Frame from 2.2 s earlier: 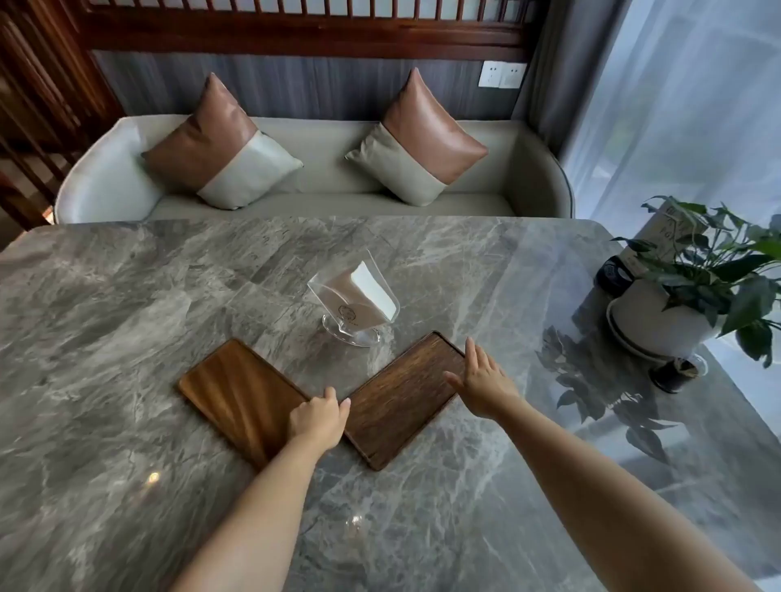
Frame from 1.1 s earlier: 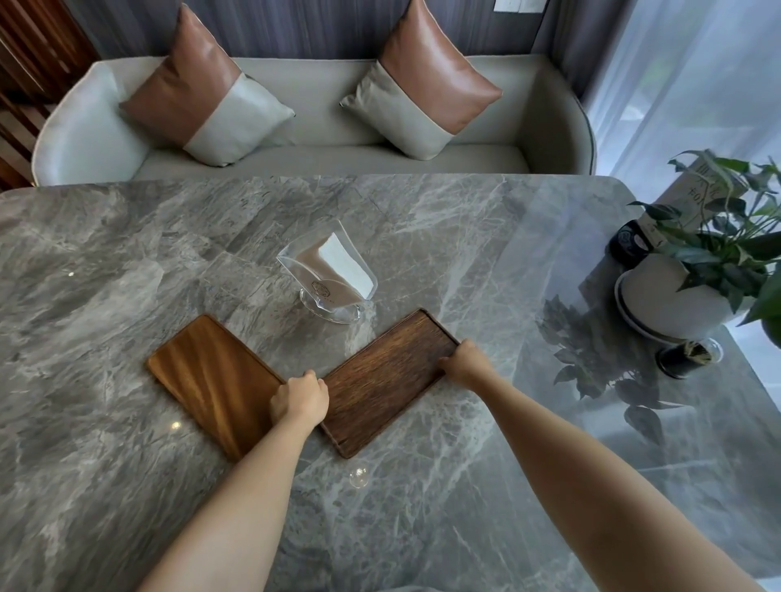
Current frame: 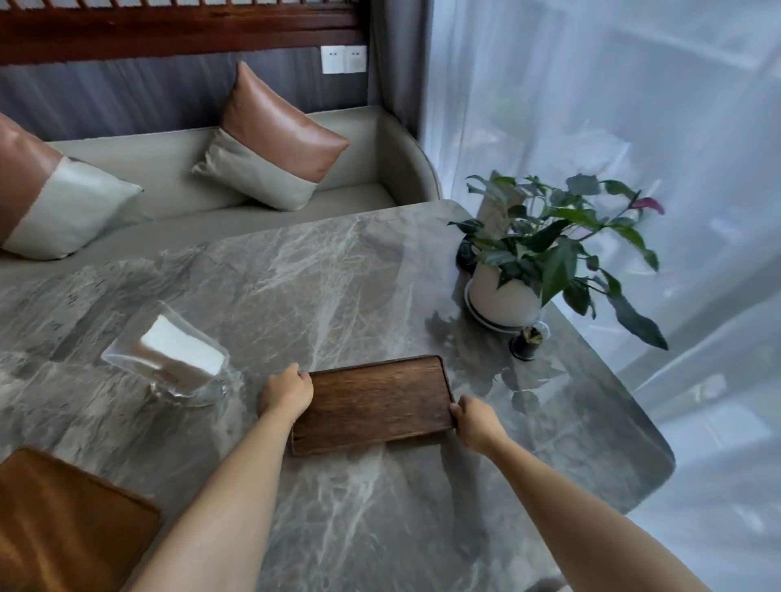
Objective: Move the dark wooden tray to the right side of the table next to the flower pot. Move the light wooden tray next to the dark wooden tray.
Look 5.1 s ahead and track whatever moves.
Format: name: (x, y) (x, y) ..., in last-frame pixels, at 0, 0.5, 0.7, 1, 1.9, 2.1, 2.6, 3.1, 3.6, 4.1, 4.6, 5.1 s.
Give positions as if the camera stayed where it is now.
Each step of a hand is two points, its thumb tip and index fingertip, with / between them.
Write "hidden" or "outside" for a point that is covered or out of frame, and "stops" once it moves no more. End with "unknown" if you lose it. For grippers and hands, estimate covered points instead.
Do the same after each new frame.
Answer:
dark wooden tray: (370, 404) (427, 356) (440, 347) (446, 342) (452, 336) (452, 334) (447, 327) stops
light wooden tray: (63, 531) (63, 531) (63, 531) (63, 531) (63, 531) (63, 531) (63, 531) (63, 531) (63, 531) (63, 531) (39, 550) (10, 508)
left hand: (298, 371)/(297, 382) (398, 302)/(381, 290) (417, 292)/(399, 275) (425, 292)/(411, 277) (433, 291)/(425, 277) (431, 296)/(430, 274) (419, 294)/(411, 262) (240, 247)/(216, 202) outside outside outside outside
right hand: (452, 402)/(457, 420) (478, 401)/(488, 414) (476, 395)/(485, 407) (471, 388)/(478, 402) (464, 380)/(472, 393) (464, 379)/(473, 393) (463, 330)/(479, 341) (314, 276)/(352, 237) (61, 417)/(89, 348) (103, 505)/(146, 483) (164, 512)/(156, 530) (151, 459)/(141, 473)

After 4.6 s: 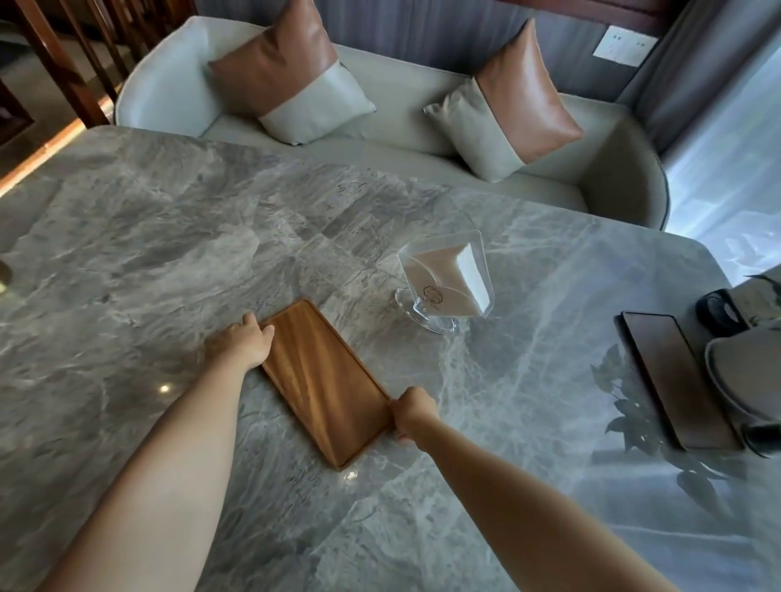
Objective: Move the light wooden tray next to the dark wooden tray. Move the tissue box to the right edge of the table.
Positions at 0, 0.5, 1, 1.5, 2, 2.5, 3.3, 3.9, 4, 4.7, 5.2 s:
light wooden tray: (323, 382) (345, 347) (506, 253) (676, 332) (647, 373) (632, 375) stops
left hand: (266, 323)/(242, 326) (264, 281)/(235, 285) (401, 164)/(363, 162) (597, 241)/(559, 235) (595, 299)/(562, 288) (591, 306)/(560, 295) (599, 312)/(574, 297) (582, 226)/(583, 183) (561, 207)/(559, 160) (408, 277)/(421, 197) (416, 282)/(429, 247)
right hand: (397, 402)/(398, 415) (423, 359)/(419, 367) (579, 277)/(565, 287) (723, 383)/(712, 394) (682, 430)/(681, 439) (667, 432)/(678, 444) (686, 428)/(689, 440) (676, 296)/(695, 297) (654, 269)/(690, 257) (464, 284)/(505, 240) (467, 306)/(485, 284)

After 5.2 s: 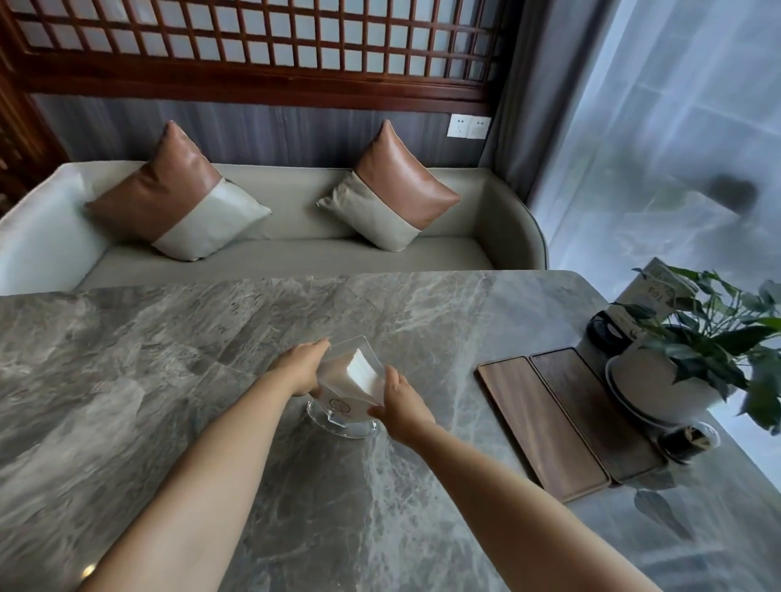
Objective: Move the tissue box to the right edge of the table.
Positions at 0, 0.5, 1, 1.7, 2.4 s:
clear acrylic tissue box: (349, 385) (433, 363) (682, 416) outside outside
left hand: (318, 395)/(326, 352) (405, 367)/(409, 313) (650, 419)/(645, 360) outside outside
right hand: (372, 409)/(386, 378) (465, 385)/(481, 336) (734, 457)/(752, 400) outside outside

